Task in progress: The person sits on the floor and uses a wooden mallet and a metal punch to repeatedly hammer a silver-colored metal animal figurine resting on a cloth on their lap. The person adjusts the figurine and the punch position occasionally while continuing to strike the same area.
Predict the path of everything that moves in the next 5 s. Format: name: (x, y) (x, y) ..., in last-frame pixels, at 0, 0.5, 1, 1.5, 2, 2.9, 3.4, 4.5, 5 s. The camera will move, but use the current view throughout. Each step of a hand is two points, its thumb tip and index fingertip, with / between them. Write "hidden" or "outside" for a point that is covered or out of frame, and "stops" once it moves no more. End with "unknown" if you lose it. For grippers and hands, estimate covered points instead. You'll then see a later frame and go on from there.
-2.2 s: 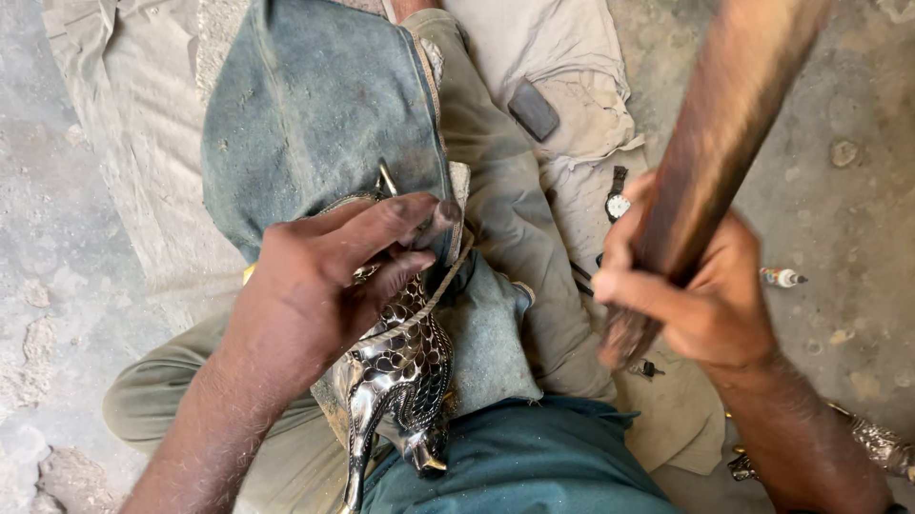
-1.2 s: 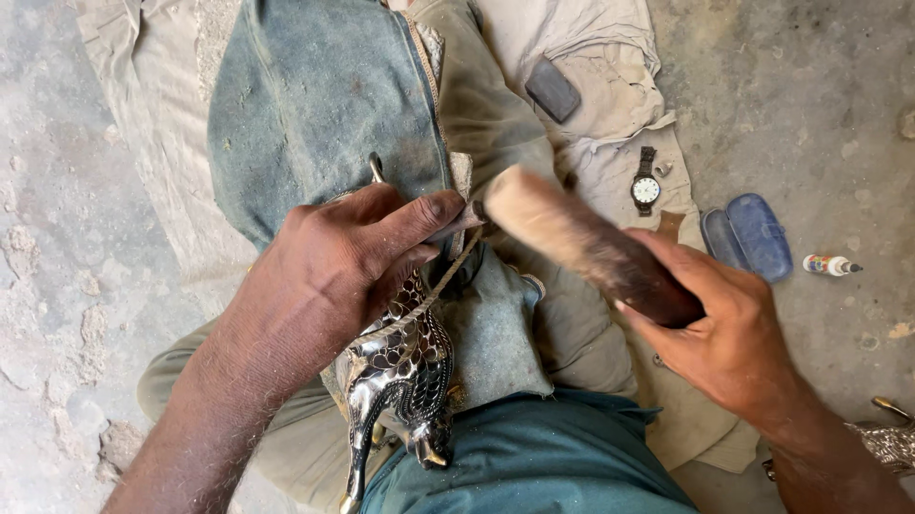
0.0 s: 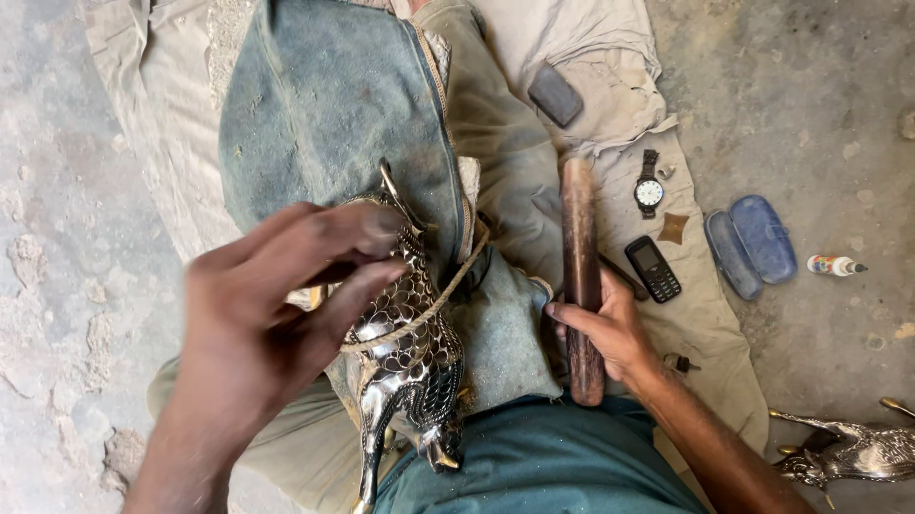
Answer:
wooden mallet stick: (580, 278) (619, 276) (651, 291) (603, 266) (542, 225) (515, 188) (571, 147) (482, 396) (482, 396)
metal punch: (375, 236) (491, 245) (492, 253) (375, 221) (348, 249) (347, 248) (345, 247) (435, 400) (412, 395)
silver bull figurine with scale pattern: (405, 336) (405, 336) (405, 336) (405, 336) (405, 336) (405, 336) (405, 336) (388, 294) (376, 290)
left hand: (401, 283)/(395, 240) (445, 252)/(494, 229) (433, 251)/(481, 245) (409, 258)/(392, 228) (396, 262)/(362, 230) (399, 257)/(375, 230) (395, 250)/(359, 226) (464, 432)/(443, 414) (448, 434)/(423, 397)
right hand: (554, 311)/(567, 271) (576, 354)/(593, 299) (580, 349)/(597, 329) (581, 328)/(590, 284) (652, 268)/(632, 184) (631, 223)/(630, 134) (652, 204)/(642, 131) (658, 363)/(691, 309) unknown

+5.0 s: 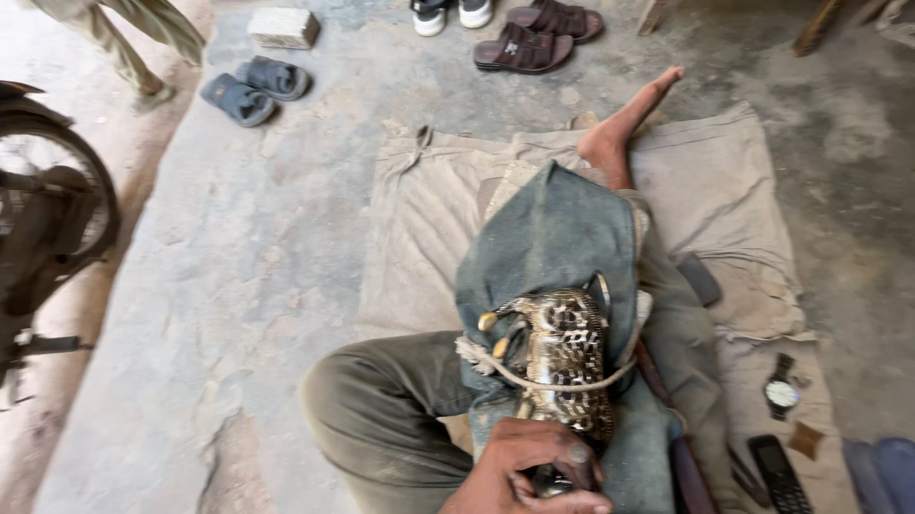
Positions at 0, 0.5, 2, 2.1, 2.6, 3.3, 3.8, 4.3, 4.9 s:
wooden mallet stick: (678, 450) (678, 450) (726, 445) (751, 402) (791, 256) (758, 202) (695, 257) (733, 214) (727, 258)
metal punch: (576, 460) (573, 451) (508, 299) (528, 290) (570, 278) (583, 284) (582, 284) (581, 284) (576, 279)
silver bull figurine with scale pattern: (565, 371) (565, 372) (572, 404) stops
left hand: (601, 504)/(583, 465) outside/(575, 494) (525, 335)/(522, 323) (539, 324)/(539, 308) (564, 320)/(578, 265) (572, 321)/(591, 276) (571, 320)/(590, 274) (570, 323)/(586, 278) (577, 318)/(583, 269)

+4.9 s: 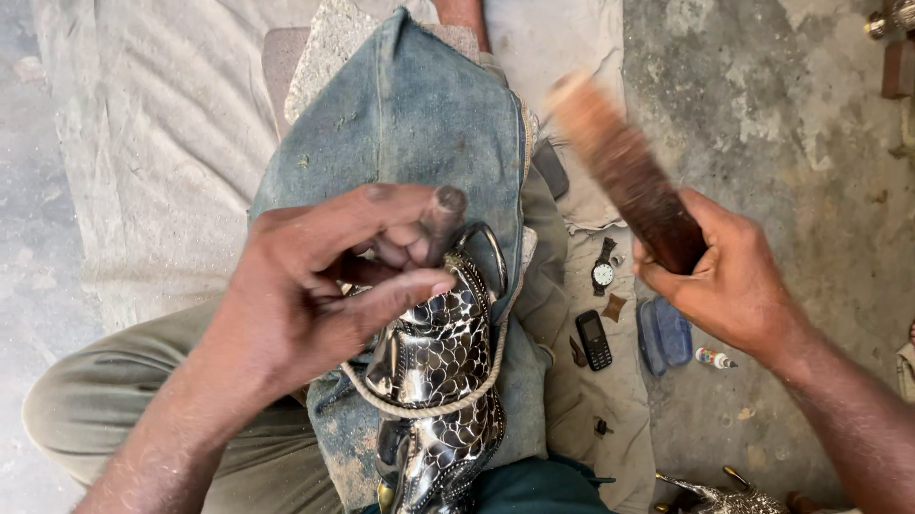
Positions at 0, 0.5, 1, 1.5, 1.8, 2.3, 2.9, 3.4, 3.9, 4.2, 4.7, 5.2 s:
wooden mallet stick: (629, 178) (671, 164) (667, 117) (651, 127) (702, 145) (680, 140) (680, 158) (596, 176) (609, 167) (625, 130) (581, 167) (654, 128)
metal punch: (442, 226) (453, 204) (440, 202) (434, 208) (448, 220) (437, 210) stops
left hand: (446, 287)/(453, 211) (456, 266)/(434, 219) (451, 263)/(442, 191) (444, 265)/(434, 205) (453, 270)/(446, 211) (448, 267)/(437, 201) (447, 266)/(437, 204) (444, 269)/(433, 216) (448, 269)/(442, 203) (439, 265)/(425, 218) (445, 265)/(433, 216) (447, 273)/(436, 208)
right hand: (644, 268)/(637, 217) (650, 270)/(653, 220) (646, 196)/(651, 147) (636, 209)/(622, 170) (646, 215)/(650, 167) (651, 217)/(643, 169) (658, 213)/(663, 171) (657, 210)/(640, 149) (658, 218)/(645, 156) (664, 199)/(660, 156) (650, 206)/(636, 150) (638, 200)/(633, 156)

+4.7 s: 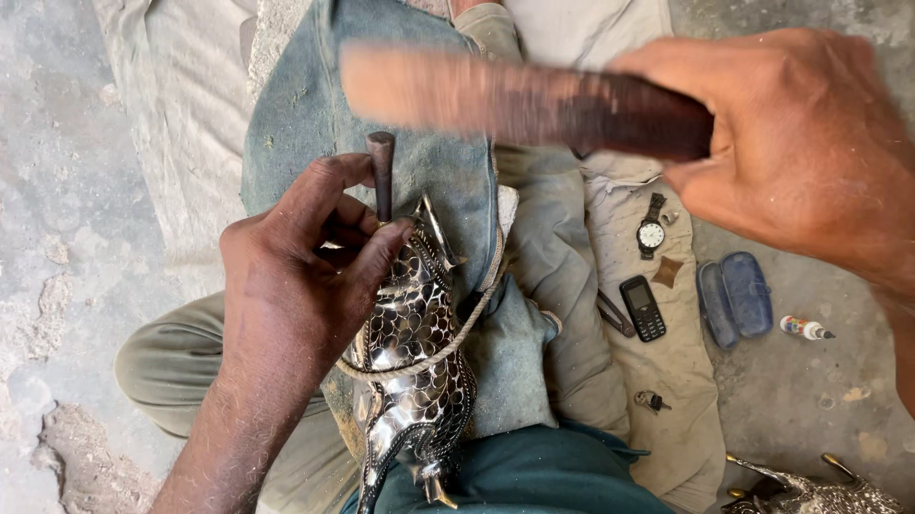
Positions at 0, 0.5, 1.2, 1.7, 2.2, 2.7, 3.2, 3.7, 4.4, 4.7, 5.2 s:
wooden mallet stick: (529, 103) (589, 39) (623, 61) (577, 143) (570, 390) (570, 390) (570, 390) (570, 390) (570, 390) (562, 346) (629, 322)
metal punch: (382, 176) (385, 174) (391, 176) (344, 220) (326, 368) (377, 393) (408, 439) (408, 439) (408, 477) (360, 272) (437, 211)
silver bull figurine with scale pattern: (412, 354) (412, 354) (412, 354) (412, 354) (412, 354) (409, 351) (460, 361) (471, 350) (455, 368) (443, 390) (443, 390)
blue denim cloth: (336, 121) (336, 121) (336, 121) (336, 121) (336, 121) (336, 121) (336, 121) (378, 164) stops
speckled white slab: (273, 34) (273, 34) (273, 34) (273, 34) (273, 34) (273, 34) (273, 34) (278, 10) (296, 104) stops
left hand: (404, 228)/(384, 177) (408, 235)/(387, 169) (405, 237)/(385, 174) (380, 264)/(345, 207) (344, 400)/(341, 376) (377, 414)/(361, 396) (401, 447)/(397, 424) (424, 444)/(414, 422) (393, 453)/(386, 422) (396, 332)/(386, 287) (442, 274)/(446, 230)
right hand: (641, 141)/(612, 74) (613, 135)/(597, 81) (615, 132)/(607, 77) (647, 222)/(649, 172) (563, 375)/(566, 344) (467, 450)/(475, 347) (566, 353)/(552, 335) (375, 27)/outside (567, 225)/(570, 151) (557, 371)/(559, 299) (591, 360)/(595, 301)

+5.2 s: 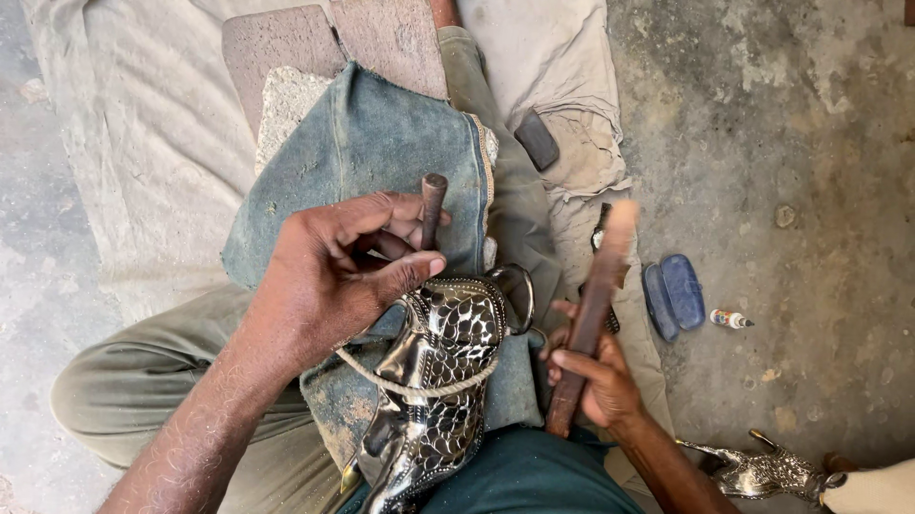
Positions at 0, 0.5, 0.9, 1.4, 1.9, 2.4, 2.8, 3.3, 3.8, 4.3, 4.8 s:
wooden mallet stick: (592, 317) (588, 288) (640, 234) (593, 214) (630, 212) (581, 194) (677, 177) (615, 199) (631, 208) (616, 215) (682, 230)
metal punch: (430, 211) (454, 225) (462, 221) (470, 234) (478, 219) (488, 225) (491, 229) (493, 229) (497, 229) (501, 235) (510, 232)
left hand: (436, 270)/(438, 229) (442, 280)/(452, 230) (452, 278)/(474, 219) (458, 273)/(479, 227) (471, 273)/(483, 213) (478, 281)/(493, 219) (481, 286)/(499, 229) (481, 284)/(500, 220) (480, 282)/(501, 222) (478, 282)/(506, 224) (500, 284)/(502, 240)
right hand: (557, 357)/(556, 303) (568, 319)/(570, 295) (594, 316)/(605, 275) (649, 266)/(647, 215) (602, 294)/(615, 246) (612, 284)/(603, 247) (645, 276)/(622, 238) (645, 277)/(635, 233) (648, 289)/(644, 252) (647, 292)/(643, 245) (641, 299)/(646, 270)

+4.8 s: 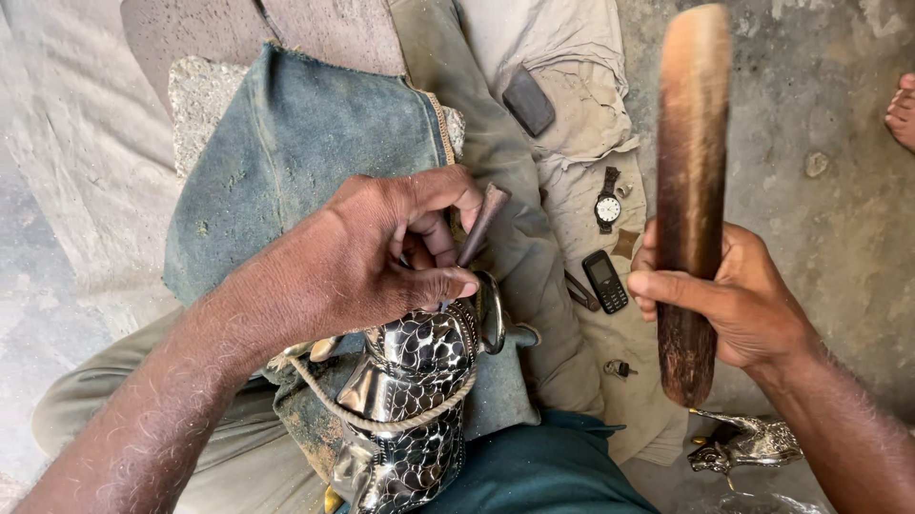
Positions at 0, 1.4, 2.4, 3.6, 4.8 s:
wooden mallet stick: (691, 207) (743, 129) (741, 119) (772, 147) (666, 165)
metal punch: (482, 226) (448, 219) (441, 217) (433, 237) (449, 248)
left hand: (473, 288)/(474, 235) (438, 286)/(448, 199) (436, 290)/(445, 204) (427, 303)/(445, 226) (432, 312)/(466, 242)
right hand: (645, 283)/(650, 248) (636, 264)/(650, 226) (654, 226)/(657, 153) (638, 285)/(654, 244) (681, 252)/(685, 197)

